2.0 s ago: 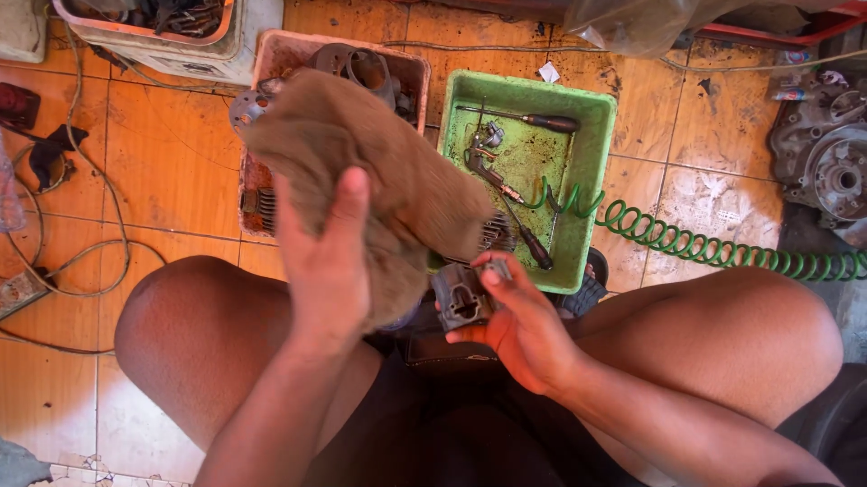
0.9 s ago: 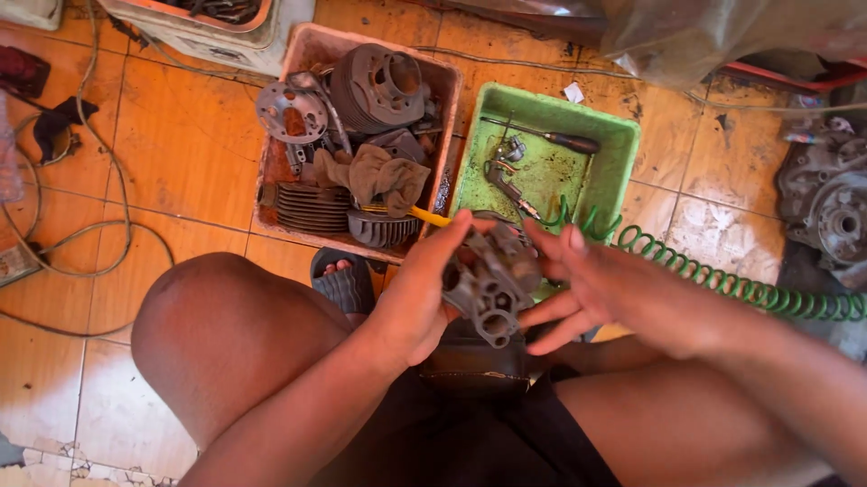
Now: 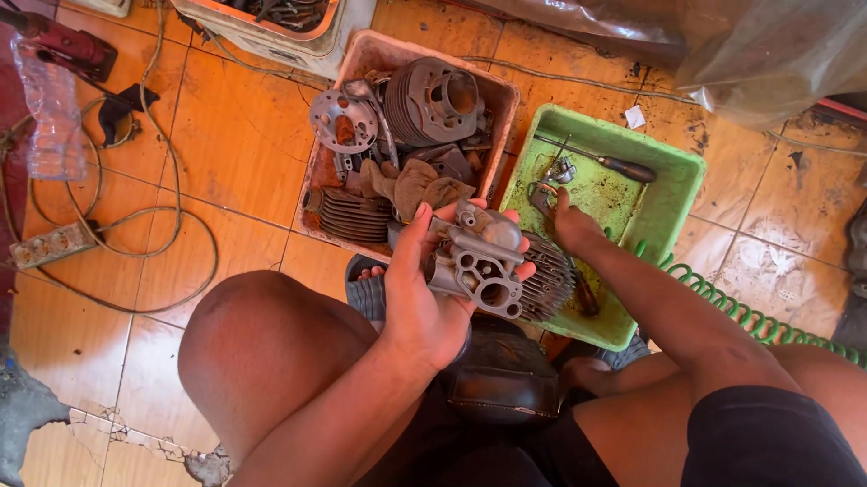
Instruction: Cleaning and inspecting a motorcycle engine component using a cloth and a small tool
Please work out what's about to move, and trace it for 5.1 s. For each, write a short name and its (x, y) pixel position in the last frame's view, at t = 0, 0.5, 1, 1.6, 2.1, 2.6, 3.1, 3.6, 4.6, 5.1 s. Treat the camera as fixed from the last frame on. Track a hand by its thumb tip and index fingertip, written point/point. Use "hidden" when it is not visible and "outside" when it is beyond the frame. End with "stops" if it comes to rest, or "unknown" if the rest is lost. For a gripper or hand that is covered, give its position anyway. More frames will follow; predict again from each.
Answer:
grey metal carburetor body: (477, 257) (464, 256) (444, 248) (459, 232) (452, 226) (452, 219) (459, 224) (464, 227) (472, 237) (468, 229)
metal air blow gun on green coiled hose: (545, 202) (564, 203) (648, 378) (595, 362) (566, 329) (559, 326) (559, 329) (556, 328) (557, 324) (576, 313)
left hand: (426, 210)/(483, 204) (415, 208)/(469, 197) (386, 220)/(432, 200) (417, 205)/(456, 189) (417, 201)/(432, 185) (419, 194)/(431, 181) (428, 201)/(440, 194) (428, 202)/(442, 195) (444, 213)/(461, 203) (436, 205)/(448, 199)
right hand: (554, 204)/(566, 188) (562, 212)/(583, 204) (630, 424)/(618, 355) (576, 403)/(588, 351) (552, 347)/(568, 329) (540, 342)/(556, 327) (540, 347)/(558, 329) (538, 346)/(554, 326) (538, 342)/(559, 328) (558, 329)/(583, 319)

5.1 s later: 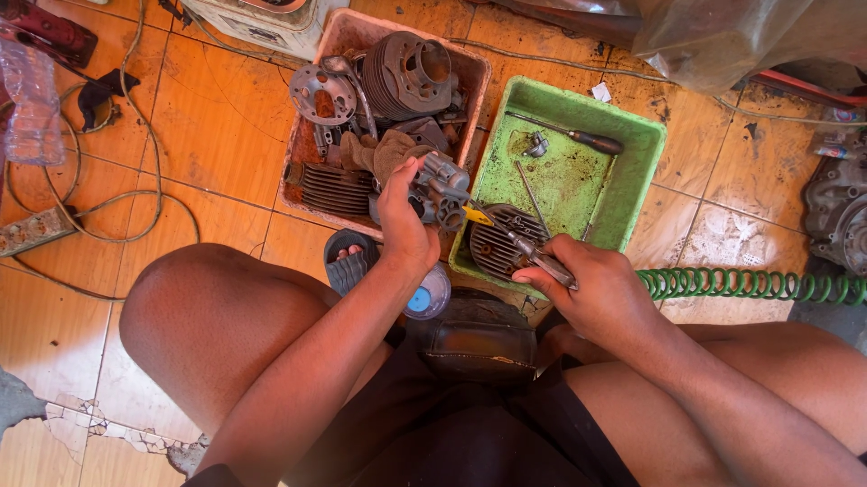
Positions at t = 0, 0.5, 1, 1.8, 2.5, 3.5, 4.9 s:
grey metal carburetor body: (440, 191) (451, 198) (457, 203) (454, 200) (461, 205) (469, 211) (464, 202)
left hand: (408, 167)/(421, 162) (426, 170)/(440, 167) (433, 174)/(447, 173) (426, 168)/(447, 167) (441, 173)/(451, 173) (463, 181)/(473, 187) (453, 180)/(455, 180)

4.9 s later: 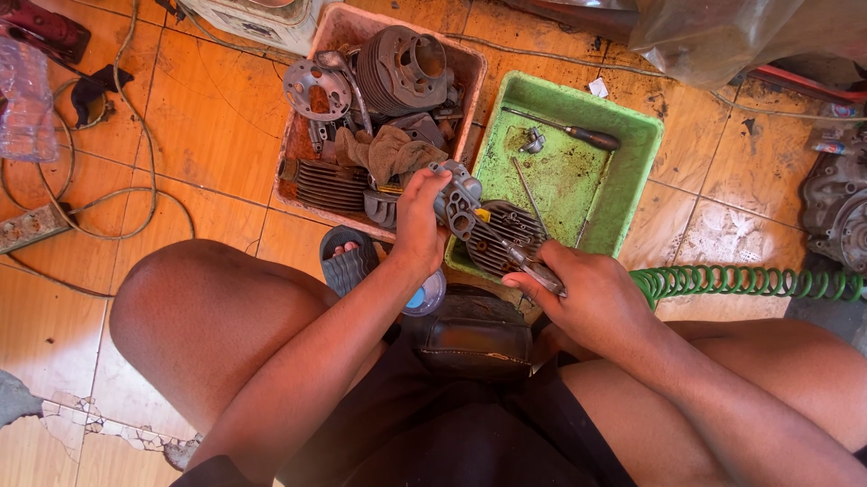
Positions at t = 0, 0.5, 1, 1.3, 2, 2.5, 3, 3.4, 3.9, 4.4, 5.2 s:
grey metal carburetor body: (458, 198) (463, 199) (458, 200) (462, 202) (467, 210) (470, 213) (462, 209) (459, 211) (465, 215) (469, 220) (460, 217)
metal air blow gun on green coiled hose: (534, 268) (530, 267) (531, 265) (528, 264) (519, 258) (526, 244) (524, 258) (528, 257) (527, 259) (532, 246) (520, 267)
left hand: (447, 175)/(449, 176) (455, 182)/(458, 175) (446, 179)/(446, 178) (445, 174)/(457, 182) (444, 183)/(454, 187) (448, 187)/(461, 197) (438, 180)/(455, 193) (439, 181)/(457, 195) (447, 184)/(464, 198) (447, 192)/(465, 206) (438, 189)/(456, 202)
right hand: (517, 277)/(541, 274) (515, 276)/(540, 271) (515, 275)/(541, 268) (511, 274)/(538, 265) (501, 269)/(532, 259) (509, 255)/(537, 252) (506, 271)/(535, 259) (511, 268)/(536, 264) (508, 269)/(535, 265) (508, 251)/(535, 247) (499, 278)/(529, 266)

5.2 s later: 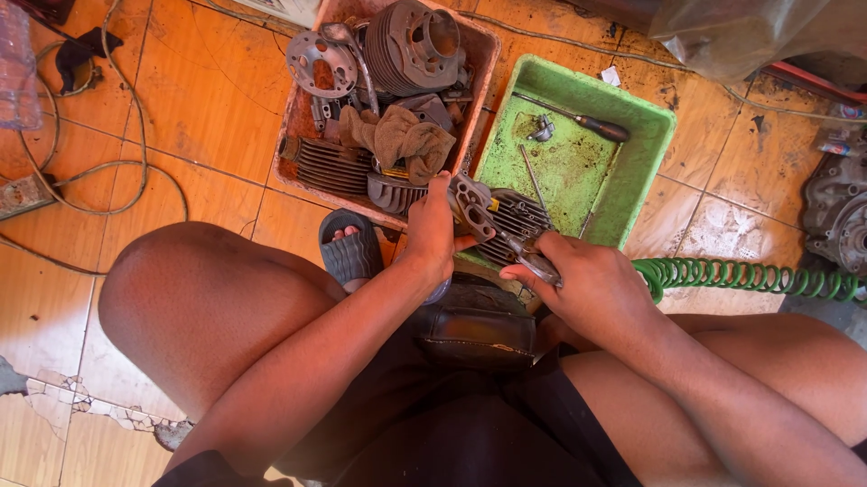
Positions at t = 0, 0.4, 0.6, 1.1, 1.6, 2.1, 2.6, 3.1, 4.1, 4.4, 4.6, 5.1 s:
grey metal carburetor body: (470, 206) (473, 205) (473, 208) (479, 204) (494, 222) (483, 212) (486, 215) (481, 217) (516, 237) (515, 228) stops
metal air blow gun on green coiled hose: (532, 260) (532, 258) (530, 258) (559, 232) (569, 224) (557, 257) (553, 257) (539, 258) (561, 228) (559, 226) (553, 226) (563, 217)
left hand: (450, 176)/(465, 190) (451, 182)/(460, 201) (451, 183)/(460, 201) (456, 170)/(473, 190) (488, 179)/(490, 201) (461, 179)/(467, 212) (467, 179)/(470, 212) (467, 184)/(479, 218) (503, 194)/(515, 209) (493, 204)/(502, 223) (501, 201)/(507, 213) (492, 206)/(501, 229)
right hand: (510, 270)/(541, 259) (513, 267)/(544, 258) (511, 267)/(544, 259) (540, 232)/(572, 230) (544, 231)/(571, 219) (541, 265)/(566, 260) (536, 265)/(561, 263) (521, 265)/(549, 257) (535, 243)/(560, 210) (537, 241)/(556, 215) (534, 238)/(550, 215) (543, 210)/(551, 207)

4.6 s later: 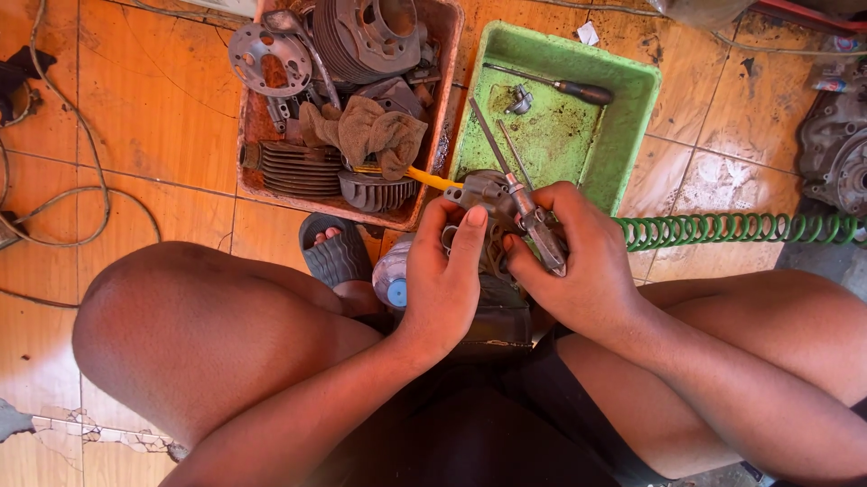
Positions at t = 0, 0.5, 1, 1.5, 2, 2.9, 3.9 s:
grey metal carburetor body: (489, 225) (491, 226) (484, 225) (475, 221) (475, 221) (474, 220) (416, 168)
metal air blow gun on green coiled hose: (532, 223) (542, 212) (529, 224) (518, 230) (518, 227) (508, 228) (561, 286)
left hand: (472, 205)/(481, 214) (464, 210)/(479, 230) (457, 214)/(468, 225) (456, 209)/(470, 219) (452, 203)/(467, 217) (460, 207)/(470, 220) (392, 147)/(403, 151)
right hand: (513, 237)/(528, 212) (520, 207)/(528, 202) (502, 226)/(509, 206) (502, 233)/(506, 208) (506, 231)/(503, 207) (497, 229)/(504, 212) (529, 293)/(547, 274)

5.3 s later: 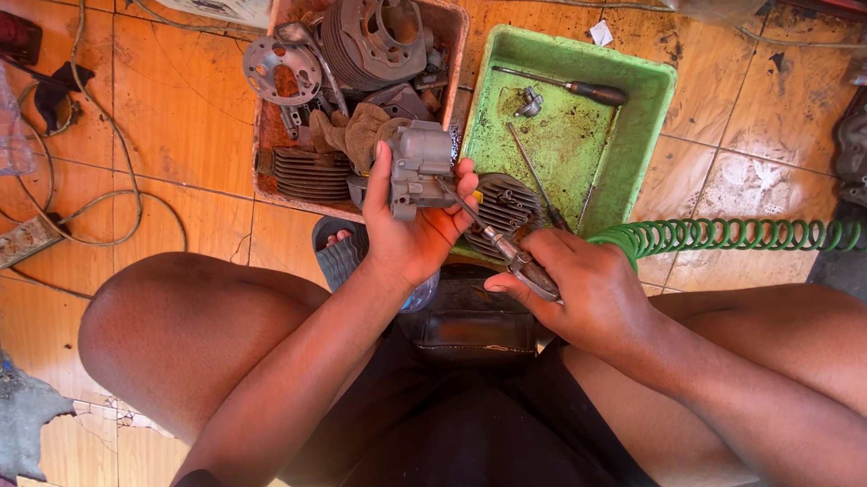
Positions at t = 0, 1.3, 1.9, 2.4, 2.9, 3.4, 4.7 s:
grey metal carburetor body: (420, 168) (402, 171) (385, 171) (383, 168) (394, 161) (394, 158) (407, 150)
metal air blow gun on green coiled hose: (522, 264) (542, 216) (547, 204) (537, 226) (526, 223) (500, 247) (529, 234)
left hand: (380, 145)/(449, 156) (358, 150)/(413, 160) (339, 149)/(408, 163) (335, 153)/(405, 162) (340, 147)/(397, 160) (351, 151)/(387, 161) (432, 162)/(398, 166)
right hand: (492, 277)/(520, 257) (522, 220)/(532, 252) (545, 182)/(538, 243) (531, 213)/(531, 264) (516, 225)/(521, 260) (481, 262)/(504, 250) (517, 236)/(538, 259)

